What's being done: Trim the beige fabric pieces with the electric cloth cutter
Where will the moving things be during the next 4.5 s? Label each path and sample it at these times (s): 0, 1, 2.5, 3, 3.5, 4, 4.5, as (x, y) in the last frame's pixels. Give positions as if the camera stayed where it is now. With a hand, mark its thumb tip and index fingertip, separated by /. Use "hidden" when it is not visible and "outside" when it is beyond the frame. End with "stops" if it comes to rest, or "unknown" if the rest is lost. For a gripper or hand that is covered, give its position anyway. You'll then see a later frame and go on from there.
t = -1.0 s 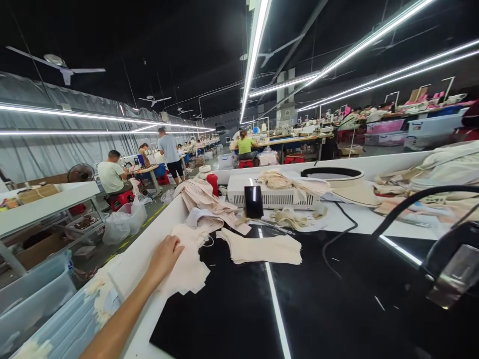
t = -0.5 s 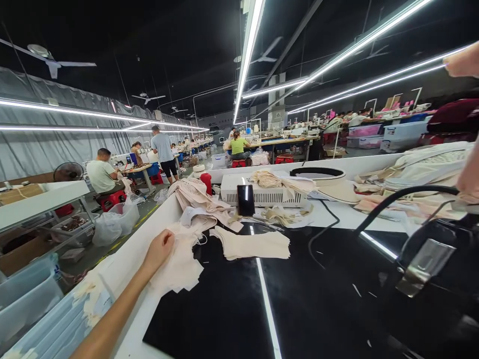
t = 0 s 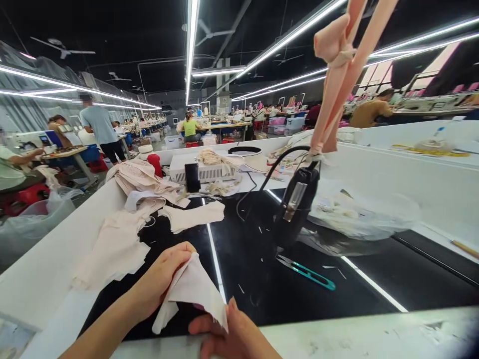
beige fabric piece: (191, 289) (178, 297) (200, 323) (188, 304) (171, 284) (176, 286) (175, 283)
black electric cloth cutter: (296, 207) (296, 207) (296, 207) (296, 207) (296, 207) (296, 207) (287, 205)
left hand: (193, 252)/(187, 265) (186, 260)/(183, 277) (216, 280)/(214, 300) (177, 280)/(177, 294) (192, 282)/(204, 276) (200, 300)/(213, 281) (213, 307)/(222, 298)
right hand: (228, 294)/(200, 310) (240, 321)/(226, 316) (228, 327)/(208, 310) (223, 258)/(220, 265) (221, 258)/(210, 258) (287, 271)/(277, 255) (281, 218)/(295, 185)

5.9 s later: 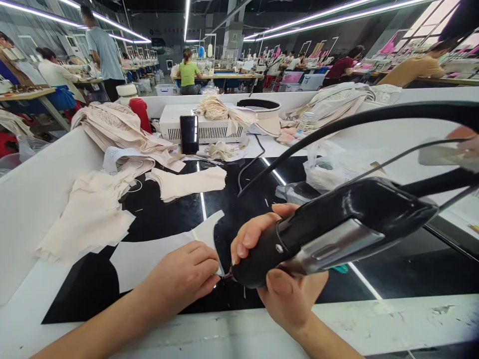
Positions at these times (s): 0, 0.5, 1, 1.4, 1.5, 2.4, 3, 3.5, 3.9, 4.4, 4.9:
black electric cloth cutter: (329, 231) (325, 227) (325, 229) (324, 231) (324, 231) (316, 228) (317, 228) (313, 225) (313, 226) (304, 225) (319, 238)
left hand: (219, 275)/(220, 274) (218, 270)/(219, 275) (216, 263)/(217, 268) (215, 266)/(217, 275) (214, 268)/(219, 275) (209, 274)/(217, 270) (208, 274)/(218, 268) (207, 275)/(216, 270) (209, 276)/(219, 270) (209, 276)/(218, 269) (206, 282)/(214, 275)
right hand: (270, 273)/(280, 211) (261, 258)/(279, 207) (259, 265)/(276, 207) (258, 263)/(275, 209) (261, 268)/(276, 209) (256, 258)/(277, 211) (255, 257)/(272, 209) (259, 252)/(273, 204) (254, 252)/(272, 207) (250, 251)/(265, 208) (259, 258)/(271, 215)

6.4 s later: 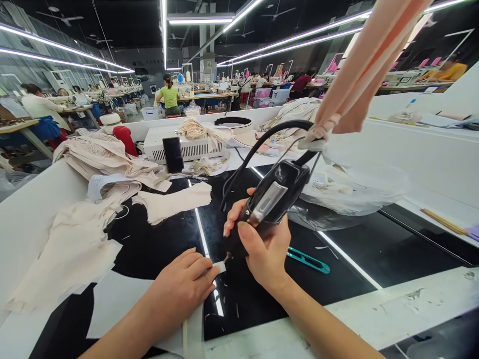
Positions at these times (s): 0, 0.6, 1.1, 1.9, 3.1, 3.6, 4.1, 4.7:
black electric cloth cutter: (268, 207) (273, 215) (273, 214) (254, 205) (263, 217) (273, 214) (276, 227) (283, 246)
left hand: (214, 281)/(220, 269) (214, 279)/(222, 267) (203, 286)/(213, 281) (204, 285)/(210, 281) (201, 285)/(211, 280) (202, 288)/(210, 280) (177, 297)/(206, 277) (174, 301)/(200, 290)
right hand: (234, 219)/(249, 204) (239, 226)/(253, 208) (237, 228)/(253, 206) (222, 223)/(234, 199) (229, 237)/(240, 206) (238, 230)/(249, 204) (236, 243)/(251, 217) (228, 262)/(252, 238)

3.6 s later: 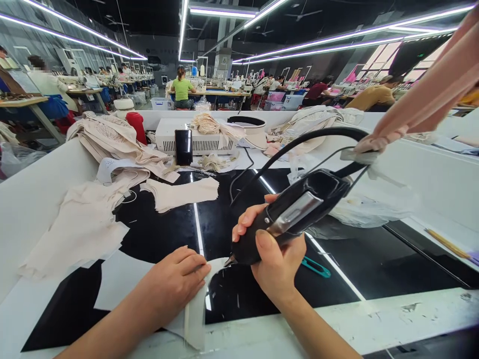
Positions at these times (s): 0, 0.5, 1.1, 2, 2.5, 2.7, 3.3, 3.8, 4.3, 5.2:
beige fabric piece: (150, 281) (153, 281) (152, 276) (157, 278) (156, 277) (156, 277) (157, 275) (158, 275) (157, 275) (171, 292)
black electric cloth cutter: (292, 212) (295, 225) (302, 243) (269, 218) (258, 213) (250, 212) (255, 220) (242, 213) (249, 215) (313, 234)
left hand: (205, 276)/(212, 271) (180, 282)/(209, 268) (176, 285)/(202, 279) (213, 313)/(210, 279) (213, 316)/(210, 281) (212, 315)/(210, 282) (198, 315)/(202, 286) (197, 321)/(201, 288) (197, 320)/(201, 288) (178, 288)/(189, 283)
right hand: (254, 225)/(267, 201) (252, 236)/(269, 214) (242, 253)/(270, 233) (229, 232)/(246, 211) (218, 227)/(235, 211) (212, 223)/(228, 210) (214, 237)/(233, 217) (204, 229)/(222, 206) (212, 232)/(227, 208) (265, 251)/(275, 217)

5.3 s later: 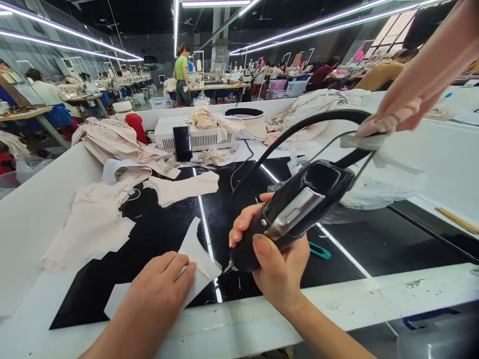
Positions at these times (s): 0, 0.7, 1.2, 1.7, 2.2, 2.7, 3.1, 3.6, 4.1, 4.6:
beige fabric piece: (176, 277) (166, 277) (163, 278) (162, 278) (161, 279) (162, 281) (167, 286) (169, 285) (170, 286) (182, 295)
black electric cloth cutter: (293, 211) (287, 216) (288, 213) (270, 202) (263, 199) (252, 199) (260, 206) (251, 197) (240, 194) (245, 198)
left hand: (183, 275)/(196, 271) (207, 282)/(220, 273) (201, 281)/(217, 271) (199, 279)/(217, 271) (198, 277)/(216, 270) (199, 284)/(217, 273) (198, 289)/(208, 271) (199, 289)/(209, 270) (199, 289)/(209, 270) (195, 268)/(203, 257)
right hand: (254, 231)/(265, 200) (245, 235)/(258, 211) (245, 239)/(259, 204) (233, 220)/(247, 194) (227, 217)/(241, 198) (218, 216)/(232, 200) (222, 225)/(238, 200) (217, 218)/(232, 194) (208, 211)/(223, 192) (212, 216)/(225, 200)

